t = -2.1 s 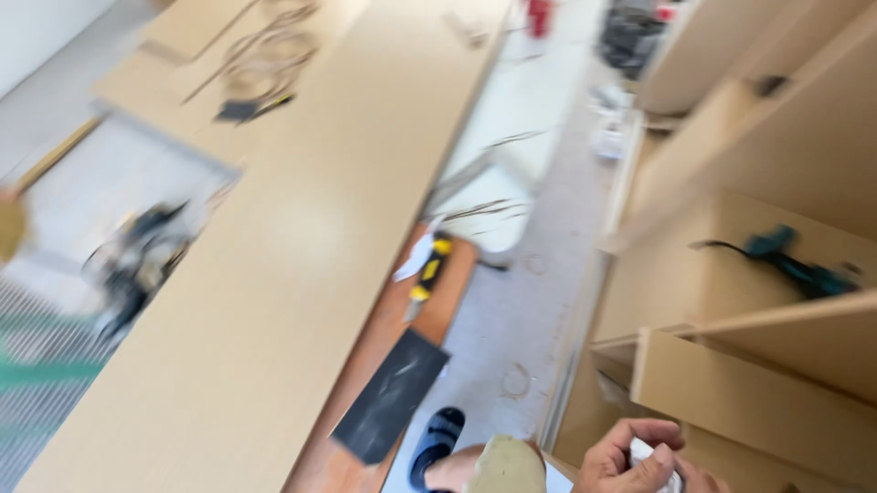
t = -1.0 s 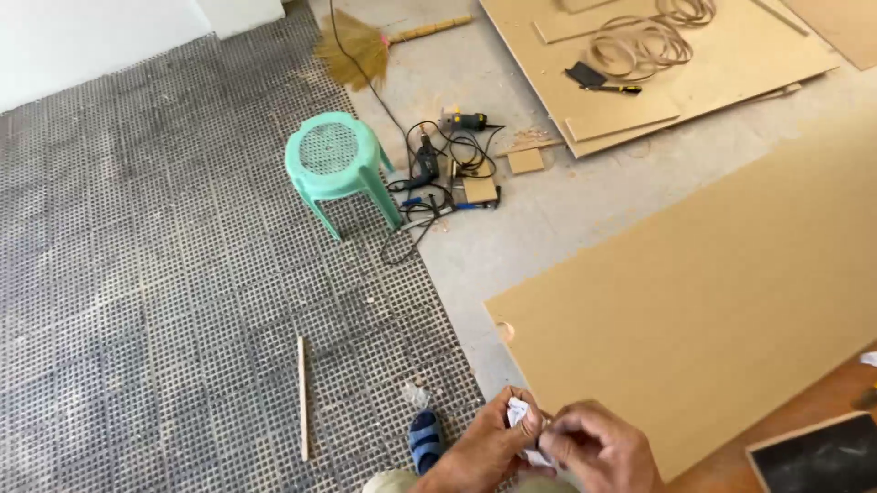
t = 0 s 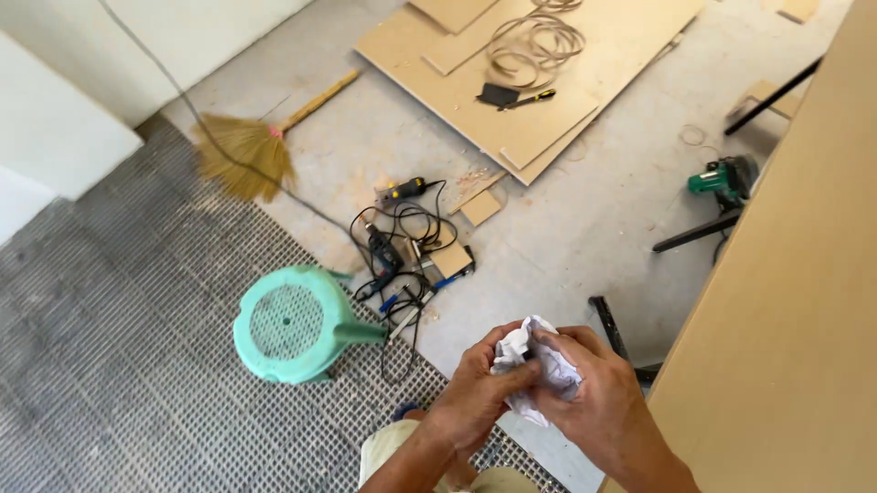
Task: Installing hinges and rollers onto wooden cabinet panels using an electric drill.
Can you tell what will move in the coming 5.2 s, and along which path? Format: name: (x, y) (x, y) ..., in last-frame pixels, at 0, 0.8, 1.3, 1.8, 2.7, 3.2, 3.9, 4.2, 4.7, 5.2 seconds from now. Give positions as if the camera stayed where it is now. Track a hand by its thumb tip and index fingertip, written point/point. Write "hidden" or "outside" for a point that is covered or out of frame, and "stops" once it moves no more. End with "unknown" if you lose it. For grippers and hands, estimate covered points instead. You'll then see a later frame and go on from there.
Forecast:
crumpled white paper packet of screws: (534, 367) (649, 93) (786, 46) (802, 79) outside stops
left hand: (536, 371)/(536, 325) (615, 89)/(641, 107) (741, 69)/(758, 82) (766, 93)/(774, 100) outside outside outside outside outside outside
right hand: (537, 386)/(540, 330) (657, 150)/(661, 144) (799, 67)/(802, 49) (800, 84)/(808, 81) outside outside outside outside outside outside

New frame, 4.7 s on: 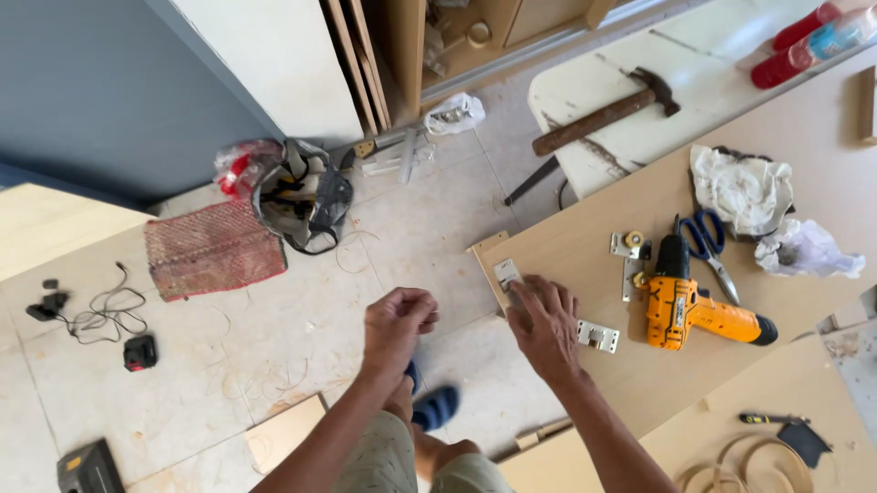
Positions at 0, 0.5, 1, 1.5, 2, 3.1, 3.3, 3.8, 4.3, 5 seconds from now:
metal guide plate with white clip: (598, 336) (598, 336) (598, 336) (598, 336) (598, 336) (598, 336) (598, 336) (598, 336) (617, 337) (603, 428)
left hand: (432, 301)/(435, 301) (389, 381)/(395, 382) (368, 395)/(372, 395) (402, 357)/(406, 359) (441, 303)/(446, 301) (476, 386)/(479, 374) (488, 374)/(489, 361) (523, 398)/(533, 361) (598, 338)/(613, 323) (594, 426)/(609, 401)
right hand: (511, 314)/(518, 280) (510, 311)/(513, 284) (507, 306)/(520, 276) (510, 299)/(518, 274) (508, 306)/(529, 271) (524, 309)/(521, 286) (523, 307)/(527, 281) (525, 410)/(522, 390) (649, 447)/(648, 433) (603, 449)/(622, 426)

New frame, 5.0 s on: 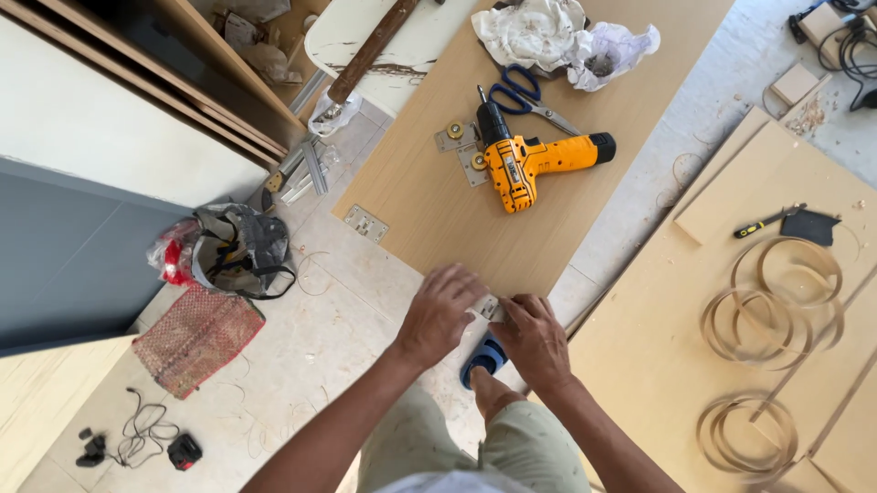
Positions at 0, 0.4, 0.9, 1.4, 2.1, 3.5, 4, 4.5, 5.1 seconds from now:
metal guide plate with white clip: (488, 307) (490, 310) (494, 309) (497, 308) (503, 302) (505, 301) (509, 298) (504, 293) (497, 302)
left hand: (469, 309)/(472, 281) (462, 310)/(474, 293) (402, 280)/(399, 248) (469, 315)/(475, 309) (471, 311)/(476, 306) (470, 301)/(476, 299) stops

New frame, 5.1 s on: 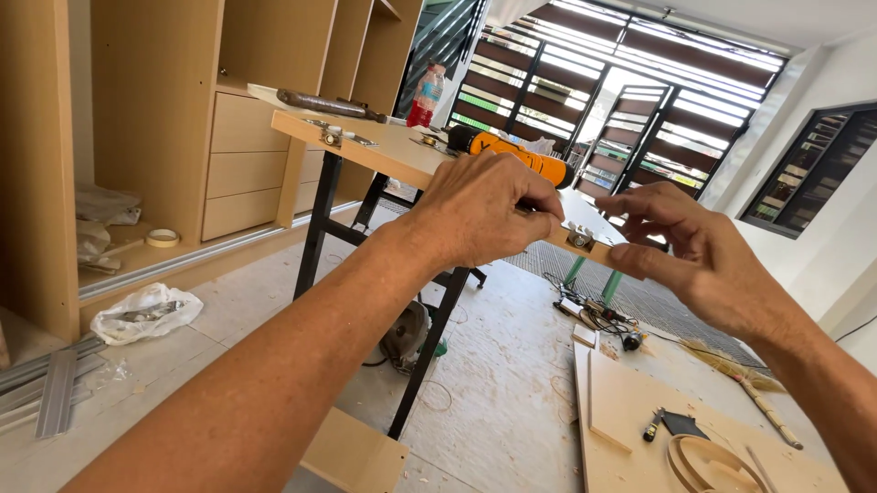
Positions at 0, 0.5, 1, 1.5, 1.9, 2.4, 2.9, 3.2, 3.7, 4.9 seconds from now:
metal guide plate with white clip: (581, 237) (581, 238) (581, 241) (577, 243) (577, 241) (571, 266) (584, 253) (586, 256) (585, 261) (578, 257)
left hand: (545, 227)/(551, 225) (545, 227)/(552, 229) (544, 227)/(550, 229) (542, 228)/(546, 227) (541, 231)/(547, 230) (560, 219)/(561, 214) (586, 187)/(578, 189) (583, 197)/(578, 196) (574, 210)/(576, 205) (703, 157)/(665, 178)
right hand: (610, 257)/(601, 225) (617, 258)/(586, 237) (609, 264)/(587, 241) (605, 253)/(587, 246) (619, 259)/(594, 228) (619, 275)/(604, 248) (639, 231)/(626, 199) (645, 226)/(631, 199) (641, 229)/(631, 198) (651, 113)/(602, 81)

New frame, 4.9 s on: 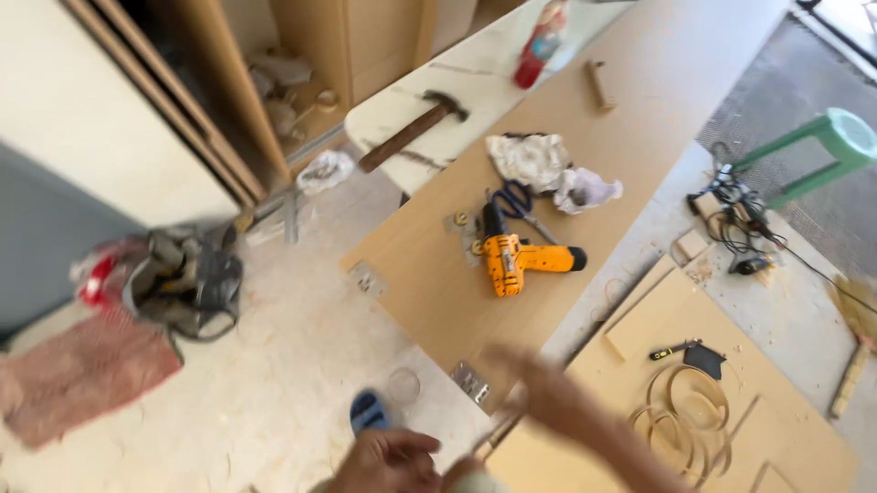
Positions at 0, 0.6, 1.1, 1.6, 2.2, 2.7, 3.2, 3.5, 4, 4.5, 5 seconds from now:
orange cordless drill: (515, 260) (538, 267) hidden hidden (573, 376) (567, 379) (567, 379) (565, 378) stops
left hand: (420, 465)/(431, 446) (439, 435)/(439, 428) (520, 415)/(516, 407) (509, 409)/(512, 401) (501, 401)/(500, 393) stops
right hand: (506, 378)/(514, 327) (556, 287)/(535, 250) unknown

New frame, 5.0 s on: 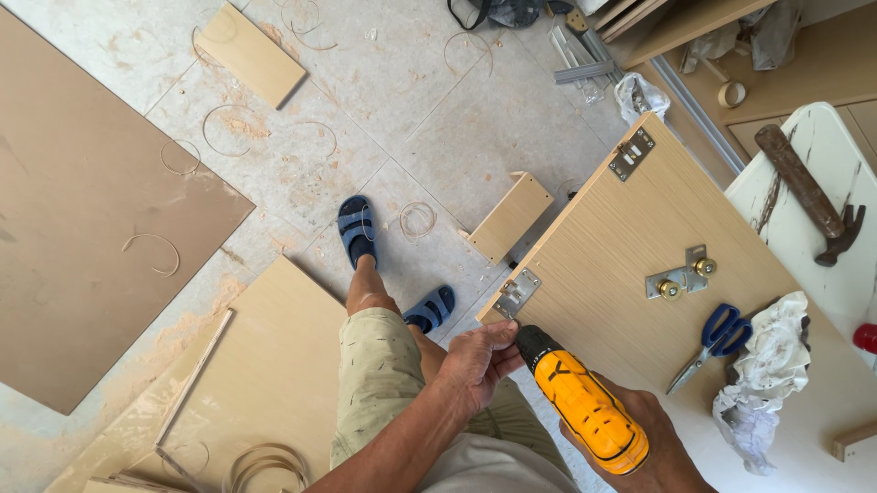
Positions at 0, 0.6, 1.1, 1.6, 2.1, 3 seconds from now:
orange cordless drill: (586, 407) (587, 409) (588, 406) (591, 402) (589, 402) (588, 387)
left hand: (513, 326)/(517, 326) (513, 325)/(516, 324) (514, 324)/(518, 324) (490, 293)/(478, 296) (504, 301)/(496, 291) (502, 298)/(498, 295)
right hand: (567, 426)/(566, 384) (565, 427)/(565, 392) (567, 425)/(563, 384) (563, 420)/(567, 369) (565, 420)/(564, 369) (571, 397)/(564, 359)

